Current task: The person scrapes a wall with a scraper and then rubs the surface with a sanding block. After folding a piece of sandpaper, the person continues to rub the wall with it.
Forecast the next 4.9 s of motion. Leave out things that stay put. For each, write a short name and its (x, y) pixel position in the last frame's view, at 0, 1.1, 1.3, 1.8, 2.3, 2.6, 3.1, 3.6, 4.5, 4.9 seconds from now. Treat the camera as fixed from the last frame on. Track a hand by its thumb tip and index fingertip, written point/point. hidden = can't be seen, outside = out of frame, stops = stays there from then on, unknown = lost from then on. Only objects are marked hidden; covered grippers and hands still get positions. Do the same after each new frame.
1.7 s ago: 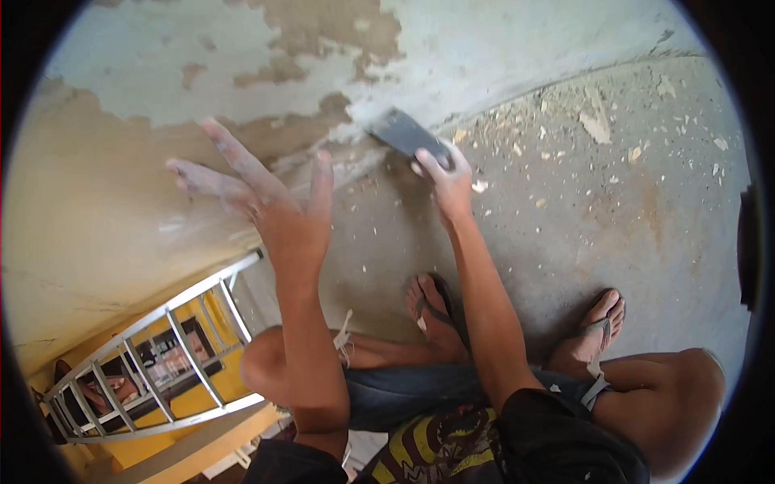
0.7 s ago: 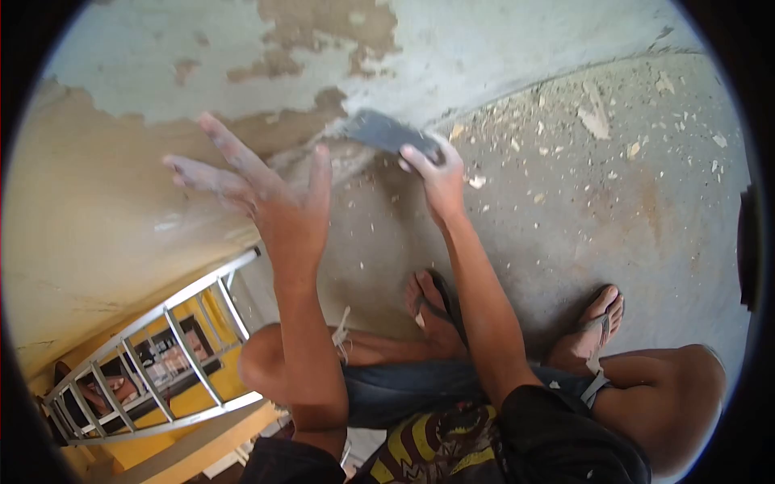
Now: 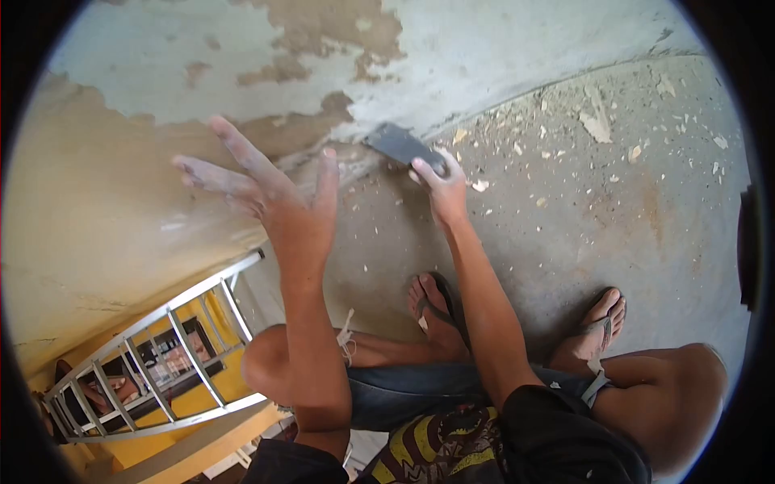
dark gray folded sandpaper: (404, 148) (402, 132) (415, 136) (408, 126) (399, 129) (386, 122) (415, 140) (401, 126) (417, 139) (408, 130)
right hand: (412, 156)/(419, 146) (417, 147)/(424, 135) (422, 147)/(431, 134) (420, 149)/(426, 136) (408, 147)/(417, 133) (399, 146)/(408, 131) (420, 155)/(430, 143) (419, 153)/(427, 141) (423, 154)/(431, 143) (418, 152)/(423, 142)

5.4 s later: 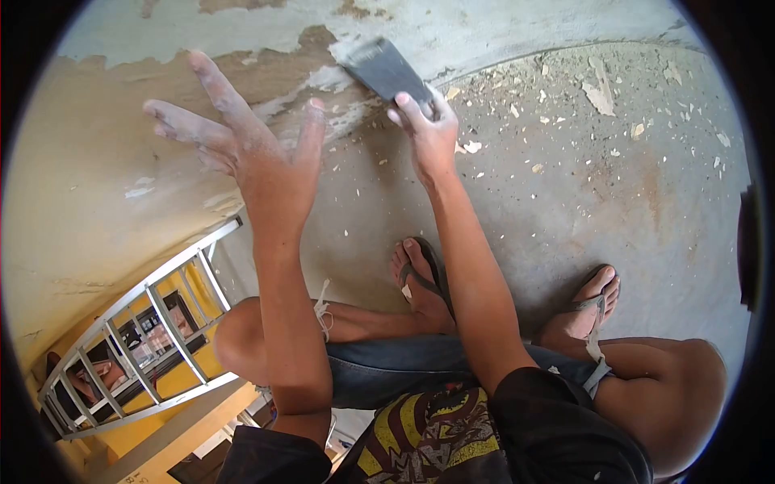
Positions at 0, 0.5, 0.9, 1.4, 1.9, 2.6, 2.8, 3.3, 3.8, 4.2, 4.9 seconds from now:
dark gray folded sandpaper: (387, 73) (406, 95) (407, 94) (392, 76) (405, 90) (406, 96) (389, 84) (402, 91) (411, 70) (401, 85) (406, 86)
left hand: (321, 103)/(194, 62) (321, 99)/(192, 56) (320, 95)/(193, 53) (325, 99)/(193, 61) (323, 94)/(190, 53) (326, 93)/(195, 52) (327, 101)/(197, 57) (323, 100)/(201, 54) (325, 106)/(204, 58) (326, 102)/(203, 58) (326, 104)/(208, 55)
right hand: (402, 100)/(408, 89) (413, 111)/(421, 103) (414, 114)/(419, 106) (405, 99)/(415, 88) (414, 107)/(420, 99) (409, 114)/(416, 106) (394, 108)/(400, 99) (404, 110)/(409, 101) (404, 103)/(401, 94) (402, 102)/(400, 94) (402, 108)/(398, 102)

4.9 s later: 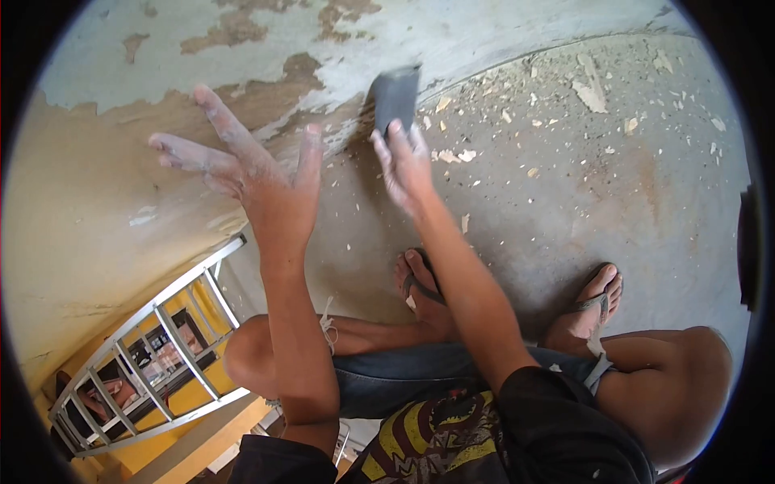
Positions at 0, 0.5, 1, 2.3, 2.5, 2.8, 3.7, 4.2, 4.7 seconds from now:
dark gray folded sandpaper: (396, 100) (393, 101) (414, 68) (228, 164) (244, 145) (199, 183) (239, 139) (240, 140) (332, 94)
wooden sanding block: hidden hidden hidden (293, 152) (299, 145) (255, 159) (327, 113) (298, 95) (382, 82)
left hand: (316, 129)/(197, 92) (316, 124)/(197, 90) (314, 127)/(197, 91) (262, 126)/(226, 122) (265, 136)/(226, 112) (206, 163)/(176, 153) (233, 126)/(196, 109) (207, 154)/(191, 139) unknown
right hand: (394, 124)/(390, 117) (393, 123)/(389, 117) (406, 105)/(399, 96) (353, 171)/(331, 142) (356, 148)/(340, 115) (320, 160)/(311, 139) (383, 120)/(365, 100) (337, 110)/(349, 65) (400, 113)/(409, 86)

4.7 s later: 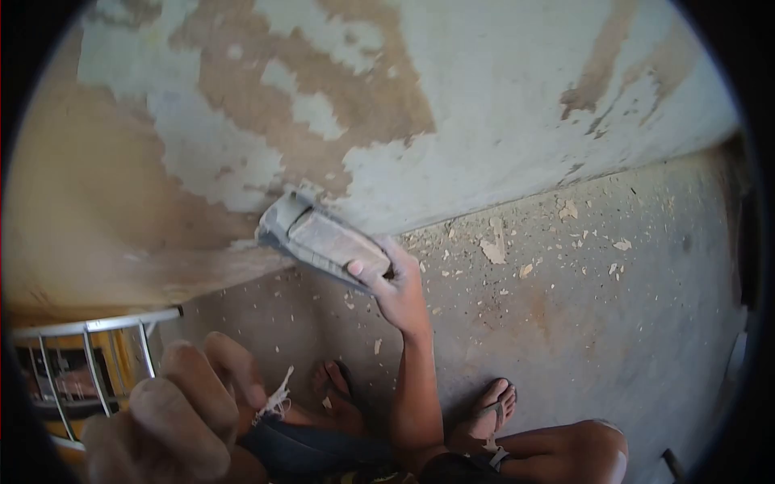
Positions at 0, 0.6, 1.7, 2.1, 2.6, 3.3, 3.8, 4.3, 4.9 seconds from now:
dark gray folded sandpaper: (309, 243) (279, 261) (224, 229) (250, 239) (214, 274) (172, 287) (228, 224) (156, 227) (188, 230)
wooden sanding block: (339, 244) (303, 256) (297, 262) (318, 251) (280, 271) (251, 287) (291, 231) (183, 275) (224, 255)
right hand: (344, 267)/(354, 249) (310, 273)/(321, 257) (282, 272)/(267, 237) (347, 236)/(301, 221) (297, 283)/(268, 261) (261, 308)/(261, 266) (315, 253)/(293, 247) (213, 320)/(229, 280) (245, 302)/(276, 219)

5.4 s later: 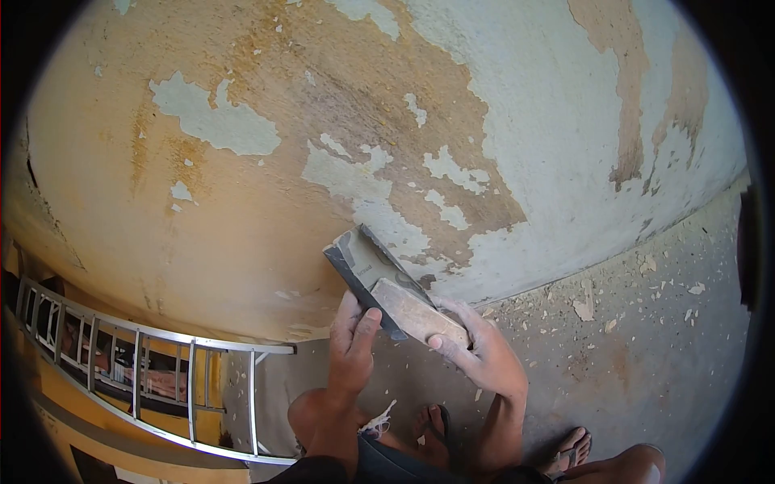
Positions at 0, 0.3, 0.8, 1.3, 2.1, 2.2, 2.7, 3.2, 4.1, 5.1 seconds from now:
dark gray folded sandpaper: (372, 273) (405, 290) (422, 301) (430, 300) (487, 306) (490, 306) (488, 308) (498, 294) stops
wooden sanding block: (419, 315) (429, 330) (430, 338) (432, 338) (489, 336) (488, 334) (483, 332) (488, 313) stops
left hand: (378, 309)/(381, 283) (390, 318)/(383, 276) (406, 324)/(398, 289) (420, 317)/(411, 293) (475, 324)/(471, 309) (475, 322)/(474, 309) (476, 324)/(474, 310) (454, 297)/(448, 269) (440, 266)/(371, 238) (439, 269)/(369, 238)
right hand: (434, 339)/(438, 299) (440, 347)/(439, 309) (430, 350)/(429, 332) (436, 330)/(427, 332) (491, 328)/(482, 331) (490, 326)/(483, 329) (485, 324)/(483, 334) (493, 305)/(493, 323) stops

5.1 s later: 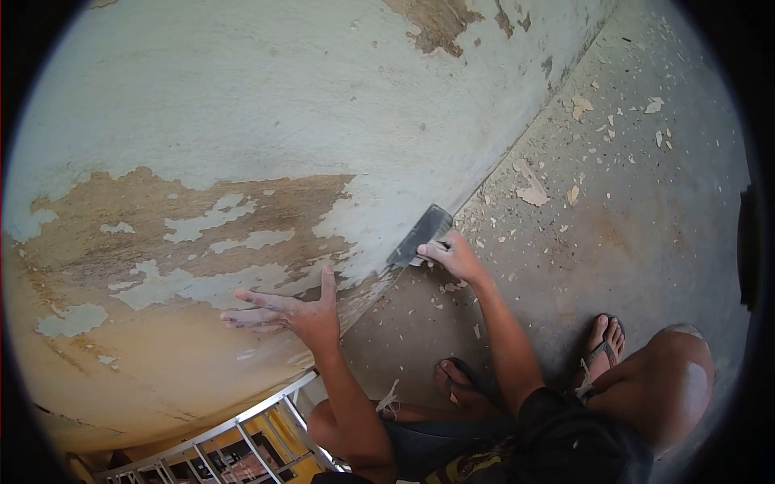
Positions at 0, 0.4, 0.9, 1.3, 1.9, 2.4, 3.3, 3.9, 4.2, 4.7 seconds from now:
dark gray folded sandpaper: (421, 235) (431, 239) (405, 246) (403, 241) (414, 249) (396, 244) (422, 246) (390, 250) (402, 258) (414, 252)
wooden sanding block: (419, 259) (430, 263) (402, 272) (402, 267) (412, 275) (395, 270) (420, 271) (390, 277) (400, 284) (413, 280)
right hand: (415, 251)/(437, 262) (424, 251)/(442, 266) (410, 260)/(431, 269) (407, 257)/(429, 267) (416, 260)/(431, 272) (397, 263)/(420, 270) (414, 262)/(433, 272) (394, 268)/(415, 275) (403, 275)/(418, 285) (413, 264)/(429, 278)

